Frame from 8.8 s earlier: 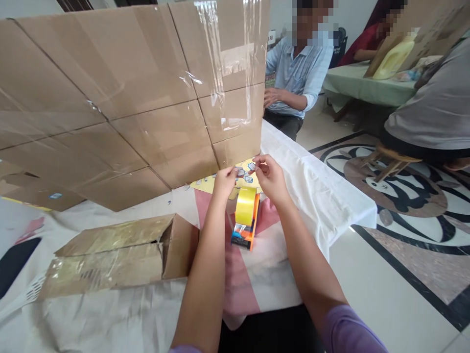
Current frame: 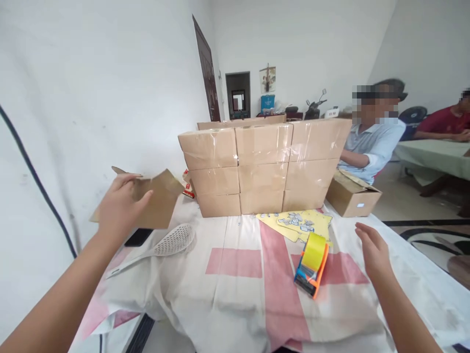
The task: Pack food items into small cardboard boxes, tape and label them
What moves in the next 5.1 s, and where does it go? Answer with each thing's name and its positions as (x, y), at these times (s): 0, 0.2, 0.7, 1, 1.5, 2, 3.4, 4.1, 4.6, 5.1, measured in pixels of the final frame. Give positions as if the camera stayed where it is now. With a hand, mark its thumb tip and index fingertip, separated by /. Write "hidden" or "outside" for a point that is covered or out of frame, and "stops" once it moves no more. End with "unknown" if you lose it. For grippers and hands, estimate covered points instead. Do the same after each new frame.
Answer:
cardboard box with torn flaps: (145, 199) (175, 222) (185, 221) (228, 227) (234, 222) (232, 222) (236, 223) (228, 229) (221, 234) (221, 241)
white plastic slotted spoon: (160, 248) (160, 248) (160, 248) (160, 248) (156, 238) (157, 226) (159, 200) (194, 204) stops
yellow snack box: hidden (163, 187) (163, 187) (163, 187) (163, 187) (163, 187) (163, 187) (166, 184) (176, 184) (218, 209)
left hand: (152, 189)/(144, 182) (163, 210)/(159, 207) (143, 229)/(141, 220) (189, 241)/(193, 238) (180, 239)/(185, 232) (181, 223)/(183, 217) (177, 220)/(177, 216) (165, 188)/(162, 186) (145, 209)/(129, 206) (195, 222)/(187, 221)
right hand: (354, 229)/(350, 223) (262, 248)/(261, 230) (223, 244)/(234, 214) unknown

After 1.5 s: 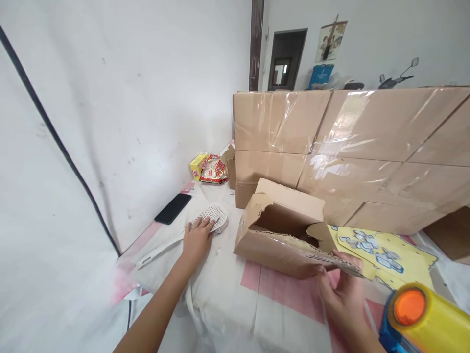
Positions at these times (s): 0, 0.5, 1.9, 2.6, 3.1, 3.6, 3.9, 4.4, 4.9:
cardboard box with torn flaps: (288, 233) (286, 233) (290, 235) (280, 242) (271, 248) (275, 263) (276, 263) (273, 260) (279, 250)
white plastic slotted spoon: (189, 231) (194, 222) (211, 202) (357, 281) stops
yellow snack box: (198, 166) (198, 166) (198, 166) (200, 161) (246, 179) (304, 234) (296, 233) (281, 245) (276, 249)
left hand: (211, 230)/(216, 222) (213, 211)/(215, 204) (209, 205)/(207, 200) (197, 165)/(195, 163) (186, 208)/(163, 199) (253, 238)/(237, 230) (250, 237)/(246, 234) (241, 238)/(241, 236) (265, 241)/(250, 246)
right hand: (319, 266)/(329, 253) (319, 264)/(326, 252) (331, 262)/(340, 254) unknown

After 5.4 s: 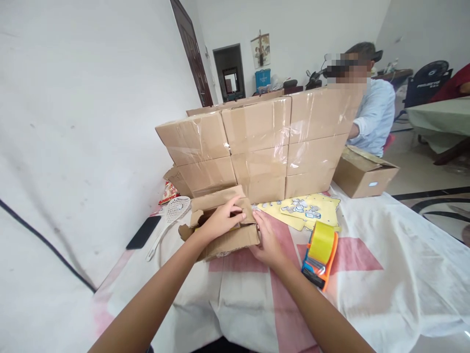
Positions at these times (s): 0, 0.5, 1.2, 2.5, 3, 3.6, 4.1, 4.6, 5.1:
cardboard box with torn flaps: (222, 227) (219, 226) (222, 229) (230, 234) stops
orange and blue tape dispenser with yellow roll: (320, 253) (320, 253) (320, 253) (320, 253) (320, 253) (314, 252) (316, 254) (316, 251) (309, 251)
left hand: (247, 213)/(244, 194) (180, 232)/(184, 219) (193, 234)/(191, 221) (209, 233)/(218, 226) (218, 240)/(218, 228) (217, 241)/(215, 229) (254, 257)/(255, 250) (316, 273)/(321, 280) (318, 285)/(319, 281)
right hand: (252, 243)/(252, 214) (254, 238)/(250, 214) (252, 232)/(251, 223) (251, 225)/(247, 215) (377, 234)/(367, 247) (308, 234)/(308, 232) (338, 234)/(314, 234) (345, 240)/(320, 253) (331, 235)/(328, 256)

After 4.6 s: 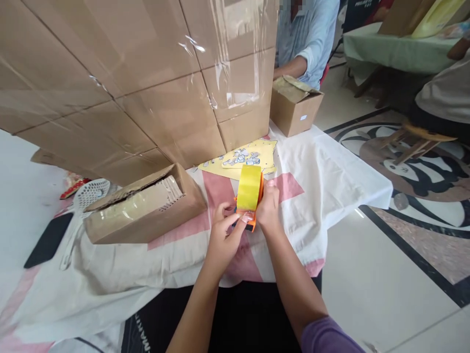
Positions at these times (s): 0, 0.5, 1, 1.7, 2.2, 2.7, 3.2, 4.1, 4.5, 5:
orange and blue tape dispenser with yellow roll: (249, 195) (243, 198) (239, 204) (259, 198) (244, 204) (230, 201) (229, 206) (251, 187) (260, 179) (260, 179)
strip of clear tape: hidden hidden hidden (251, 237) (238, 241) (221, 232) (222, 233) (207, 226) (209, 225) (105, 347)
left hand: (244, 216)/(251, 220) (245, 227)/(250, 221) (248, 226)/(247, 222) (250, 242)/(246, 240) (237, 239)/(238, 255) (226, 232)/(227, 247) (222, 233)/(228, 241) (220, 230)/(214, 223) (213, 243)/(211, 232) (157, 242)/(149, 226)
right hand: (266, 178)/(249, 197) (254, 177)/(255, 197) (244, 177)/(248, 197) (276, 170)/(269, 184) (261, 174)/(247, 185) (239, 185)/(237, 196) (236, 183)/(235, 198) unknown

